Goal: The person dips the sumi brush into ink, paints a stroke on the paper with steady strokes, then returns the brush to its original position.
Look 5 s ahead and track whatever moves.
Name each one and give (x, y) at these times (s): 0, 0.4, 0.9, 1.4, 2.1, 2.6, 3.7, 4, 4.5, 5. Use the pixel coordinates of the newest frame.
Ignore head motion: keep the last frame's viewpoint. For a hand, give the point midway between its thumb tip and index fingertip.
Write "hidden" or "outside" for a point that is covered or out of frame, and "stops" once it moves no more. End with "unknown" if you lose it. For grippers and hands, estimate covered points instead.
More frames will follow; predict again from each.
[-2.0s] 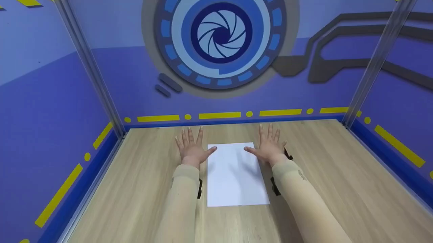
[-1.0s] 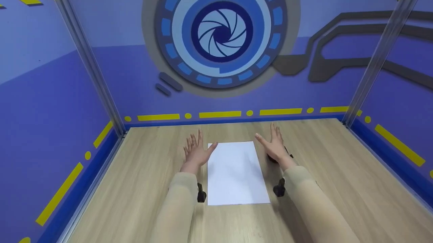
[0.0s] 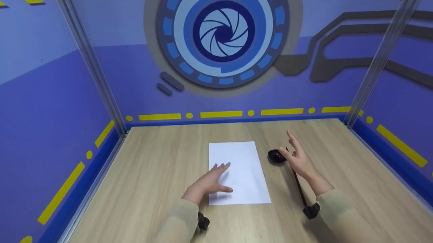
dark wooden sumi brush: (297, 180) (297, 180) (297, 180) (297, 180) (296, 178) (296, 178) (291, 159) (296, 147) (317, 138) (319, 151)
left hand: (234, 178) (232, 184) (230, 187) stops
right hand: (286, 141) (291, 154) (297, 169) (297, 179) (297, 183) (298, 183) (292, 162) (296, 148) (320, 138) (324, 151)

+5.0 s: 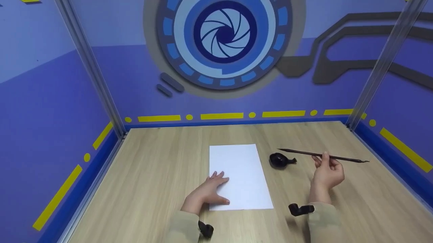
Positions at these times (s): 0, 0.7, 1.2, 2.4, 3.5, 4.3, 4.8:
dark wooden sumi brush: (322, 155) (316, 161) (314, 160) (312, 156) (314, 156) (313, 156) (311, 160)
right hand: (327, 156) (319, 161) (317, 160) (315, 154) (317, 156) (315, 154) (313, 159)

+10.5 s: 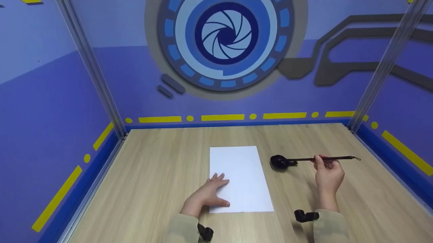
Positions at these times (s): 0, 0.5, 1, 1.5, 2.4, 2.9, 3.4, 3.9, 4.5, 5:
dark wooden sumi brush: (317, 159) (318, 156) (309, 153) (287, 149) (250, 151) (243, 152) (241, 153) (240, 153) (243, 153) (247, 152)
right hand: (320, 157) (321, 155) (311, 151) (291, 147) (255, 149) (247, 150) (243, 152) (243, 152) (246, 151) (249, 151)

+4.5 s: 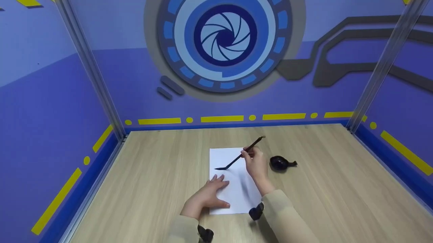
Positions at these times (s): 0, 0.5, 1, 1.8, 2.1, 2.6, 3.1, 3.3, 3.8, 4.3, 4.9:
dark wooden sumi brush: (243, 154) (246, 153) (250, 152) (257, 152) (259, 151) (264, 150) (266, 150) (267, 150) (268, 150) (271, 149) (285, 139)
right hand: (246, 152) (248, 152) (252, 152) (258, 151) (261, 150) (265, 150) (267, 149) (268, 149) (270, 148) (272, 148) (287, 137)

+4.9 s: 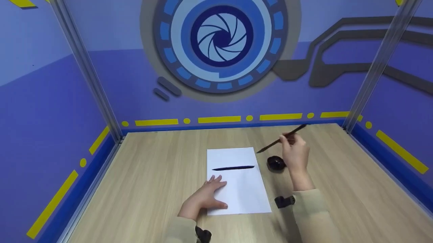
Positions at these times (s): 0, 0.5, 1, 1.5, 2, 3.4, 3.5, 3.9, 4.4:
dark wooden sumi brush: (281, 139) (303, 135) (311, 141) (304, 161) (298, 173) (296, 185) stops
right hand: (284, 137) (304, 133) (308, 144) (301, 161) (298, 179) (297, 192) (297, 192) stops

